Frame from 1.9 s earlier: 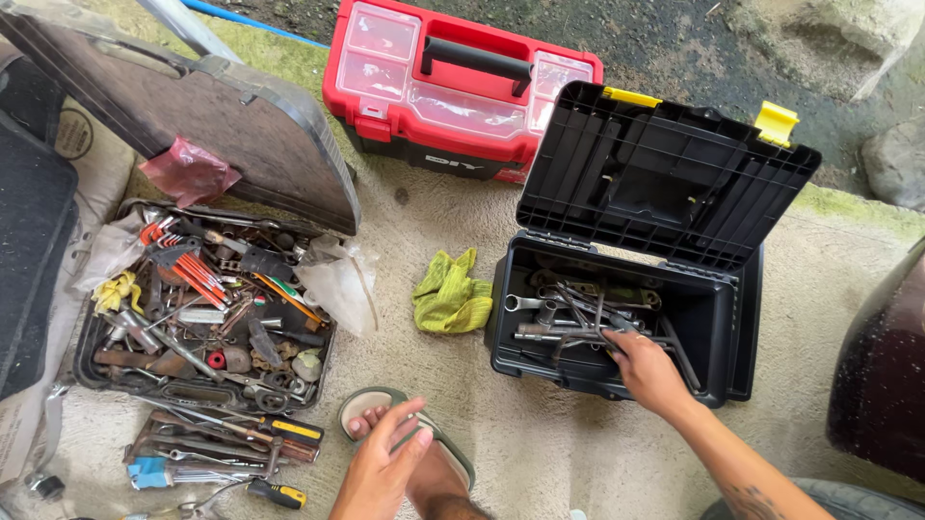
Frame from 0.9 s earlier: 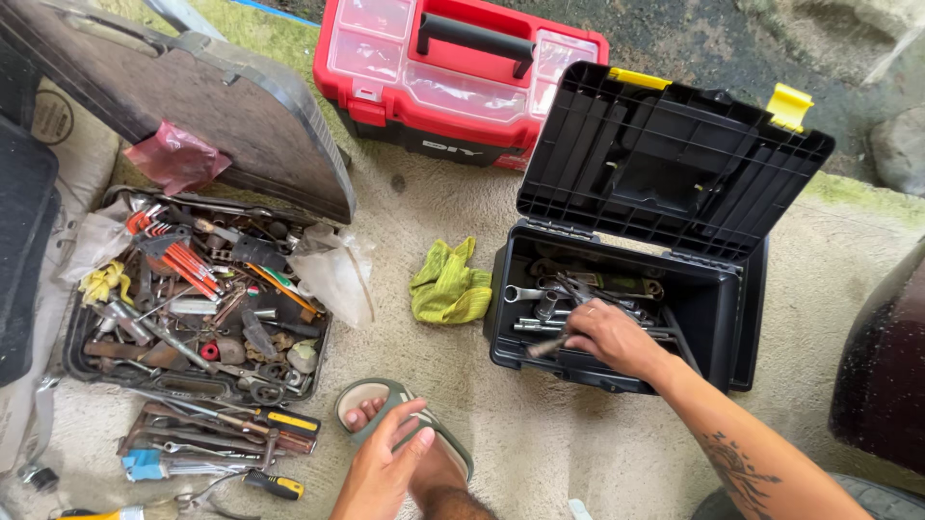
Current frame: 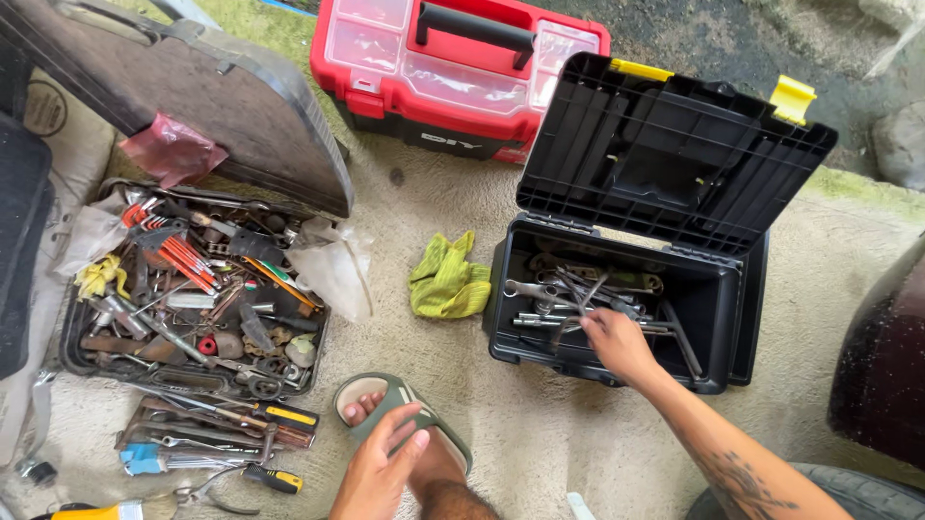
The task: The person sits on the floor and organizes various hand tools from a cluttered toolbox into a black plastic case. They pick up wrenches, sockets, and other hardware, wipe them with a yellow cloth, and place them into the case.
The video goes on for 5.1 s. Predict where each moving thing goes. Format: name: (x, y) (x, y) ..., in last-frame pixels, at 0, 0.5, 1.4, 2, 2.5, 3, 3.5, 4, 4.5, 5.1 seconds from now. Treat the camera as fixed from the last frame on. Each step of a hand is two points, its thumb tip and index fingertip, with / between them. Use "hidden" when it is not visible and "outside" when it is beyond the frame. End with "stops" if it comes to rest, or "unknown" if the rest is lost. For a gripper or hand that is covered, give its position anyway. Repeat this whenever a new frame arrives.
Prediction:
Y-shaped socket wrench: (584, 308) (561, 296) (565, 296) (564, 297) (605, 306) (656, 280) (545, 323) (411, 374) (265, 426) (185, 421)
left hand: (419, 440)/(415, 411) (413, 440)/(410, 411) (415, 439)/(412, 413) (420, 436)/(417, 409) (412, 437)/(409, 412) (409, 439)/(406, 413) (424, 438)/(422, 410) (309, 471)/(294, 423) (246, 489)/(258, 475) (190, 501)/outside
right hand: (584, 324)/(585, 328) (552, 299)/(555, 303) (564, 320)/(561, 321) (562, 319)/(561, 318) (605, 327)/(594, 318) (676, 283)/(673, 285) (602, 285)/(608, 286) (453, 363)/(424, 355) (270, 443)/(256, 429) (196, 425)/(177, 414)

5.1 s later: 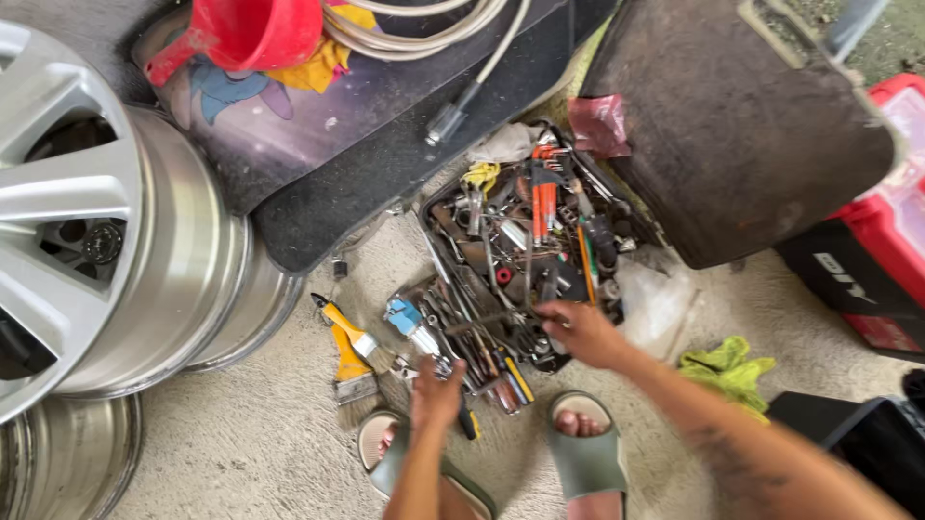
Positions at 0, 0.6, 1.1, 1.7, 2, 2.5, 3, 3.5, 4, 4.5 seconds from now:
orange hex key set: (545, 185) (578, 169) (541, 312) (414, 367) (403, 357) (413, 335) (375, 350) (435, 317) (651, 388) (726, 469)
hex key set in blue holder: (408, 319) (408, 319) (408, 319) (408, 319) (408, 319) (407, 315) (377, 308) (473, 259) (916, 519) (791, 495)
left hand: (461, 360)/(424, 354) (431, 345)/(416, 339) (439, 380)/(428, 385) (416, 348)/(416, 352) (430, 339)/(411, 349) (444, 336)/(415, 336) (414, 352)/(401, 341) (535, 363)/(513, 295) (690, 387)/(693, 379) (752, 476)/(750, 462)
right hand: (542, 324)/(535, 305) (560, 178)/(573, 163) (540, 343)/(523, 315) (514, 448)/(489, 410) (519, 423)/(497, 394) (522, 410)/(502, 393) (509, 375)/(497, 354) (574, 367)/(565, 288) outside/(910, 519) outside/(814, 500)

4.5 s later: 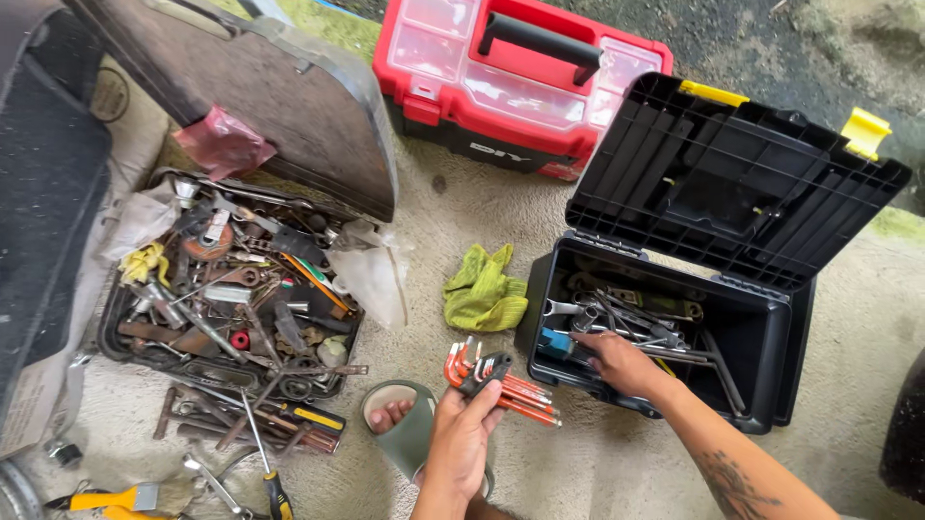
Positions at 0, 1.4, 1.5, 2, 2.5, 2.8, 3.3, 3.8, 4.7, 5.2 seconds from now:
orange hex key set: (491, 381) (592, 301) (574, 291) stops
bunch of steel wrenches: hidden hidden hidden hidden (237, 240) (193, 307) (212, 334) (160, 358) (63, 457) outside
left hand: (492, 385)/(492, 369) (584, 331)/(566, 290) (517, 317)/(498, 277) (205, 363)/(184, 348) (202, 356)/(195, 344) (185, 325)/(194, 314) (209, 350)/(203, 354) (165, 357)/(182, 344) (76, 431)/(107, 429) outside/(69, 506)
right hand: (585, 360)/(573, 336) (604, 297)/(608, 282) (607, 285)/(611, 274) (242, 258)/(236, 235) (247, 236)/(251, 228) (218, 284)/(225, 274) (224, 206)/(219, 201) (234, 258)/(239, 239) (135, 320)/(109, 315) (90, 343)/(101, 338)

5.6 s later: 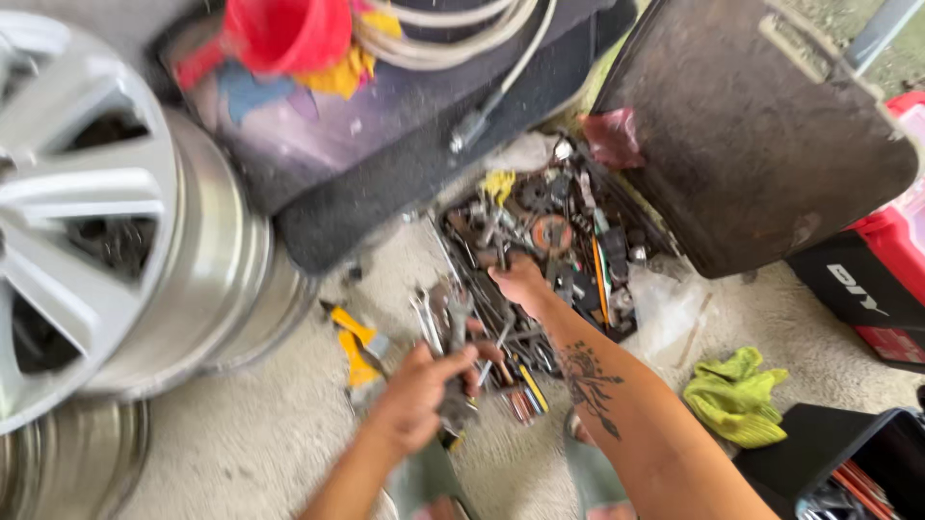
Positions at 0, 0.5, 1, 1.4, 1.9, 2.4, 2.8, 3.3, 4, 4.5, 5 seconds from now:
bunch of steel wrenches: (445, 347) (404, 329) (390, 335) (396, 330) (401, 330) (403, 333) (403, 330) (410, 335) (416, 341) (429, 334) (428, 334)
left hand: (474, 349)/(478, 334) (426, 334)/(426, 322) (411, 336)/(406, 328) (419, 338)/(416, 328) (423, 335)/(424, 324) (426, 336)/(425, 325) (425, 335)/(423, 324) (433, 340)/(432, 329) (438, 350)/(439, 340) (449, 345)/(450, 334) (449, 344)/(450, 334)
right hand: (486, 264)/(499, 255) (528, 289)/(535, 281) (456, 384)/(447, 356) (447, 385)/(438, 354) (476, 285)/(494, 269) (490, 288)/(502, 276) (500, 311)/(499, 318) (495, 290)/(496, 290) (497, 225)/(487, 224) (546, 213)/(537, 193) (513, 262)/(511, 273)

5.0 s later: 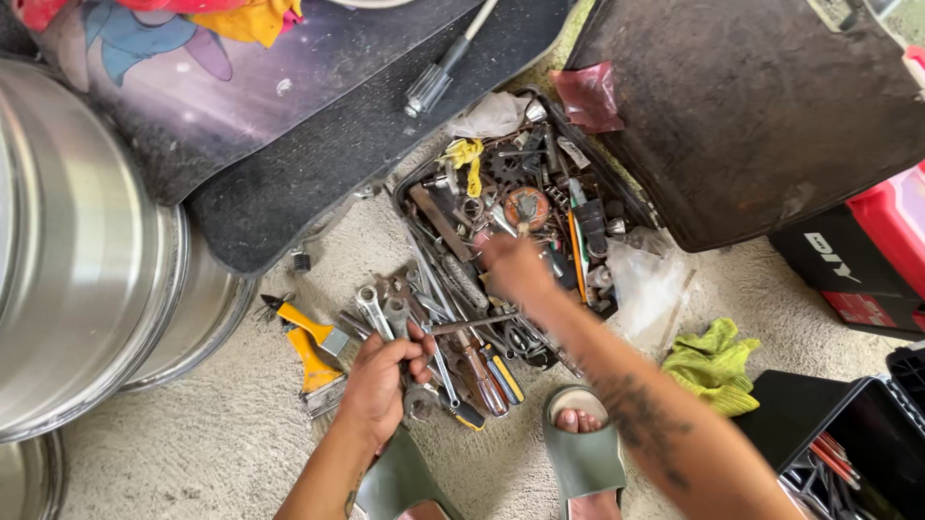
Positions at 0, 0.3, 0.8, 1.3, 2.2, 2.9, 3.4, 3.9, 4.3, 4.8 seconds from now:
bunch of steel wrenches: (390, 338) (393, 337) (410, 329) (413, 328) (401, 332) (402, 334) (408, 335) (407, 334) (409, 336) (366, 335)
clear plastic bag: (647, 289) (647, 289) (635, 282) stops
flat ring spanner: hidden hidden (583, 221) (583, 221) (467, 285) (436, 345) stops
left hand: (416, 348)/(416, 336) (418, 348)/(417, 333) (434, 342)/(437, 332) (437, 344)/(439, 334) (422, 342)/(423, 330) (426, 344)/(427, 333) (434, 347)/(435, 336) (432, 344)/(434, 335) (433, 346)/(435, 336) (389, 339)/(389, 329)
right hand: (486, 248)/(485, 258) (478, 283)/(479, 279) (616, 216)/(615, 215) (589, 224)/(614, 200) (485, 318)/(482, 318) (582, 211)/(608, 184) (527, 273)/(530, 265) (567, 266)/(559, 268) (547, 304)/(558, 284) (546, 290)/(553, 276)

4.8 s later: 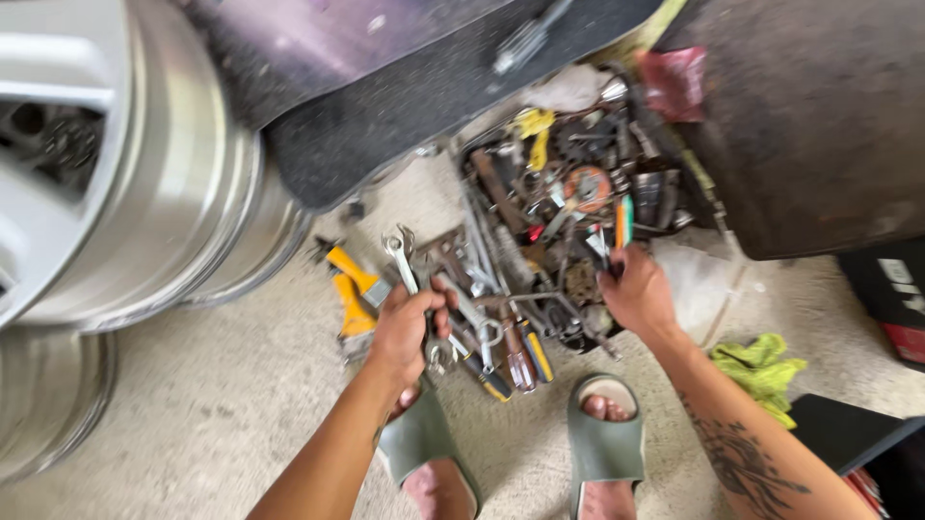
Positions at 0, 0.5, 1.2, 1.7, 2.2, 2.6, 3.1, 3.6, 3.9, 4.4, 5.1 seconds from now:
bunch of steel wrenches: (416, 292) (393, 318) (415, 309) (418, 308) (425, 307) (433, 304) (462, 300) stops
clear plastic bag: (697, 282) (697, 282) (697, 282) (697, 282) (697, 282) (697, 282) (697, 282) (736, 212) (754, 185) (645, 199) (645, 199)
left hand: (438, 299)/(439, 290) (412, 312)/(409, 304) (438, 311)/(437, 305) (440, 314)/(440, 307) (446, 316)/(447, 308) (453, 313)/(455, 307) (482, 311)/(486, 304) stops
right hand: (596, 278)/(605, 265) (484, 313)/(476, 303) (564, 213)/(591, 209) (582, 174)/(600, 129) (617, 160)/(614, 138) (582, 202)/(599, 173) (564, 255)/(593, 223) (732, 219)/(730, 196) (743, 188)/(727, 156) (688, 250)/(670, 247) (690, 245)/(672, 232)

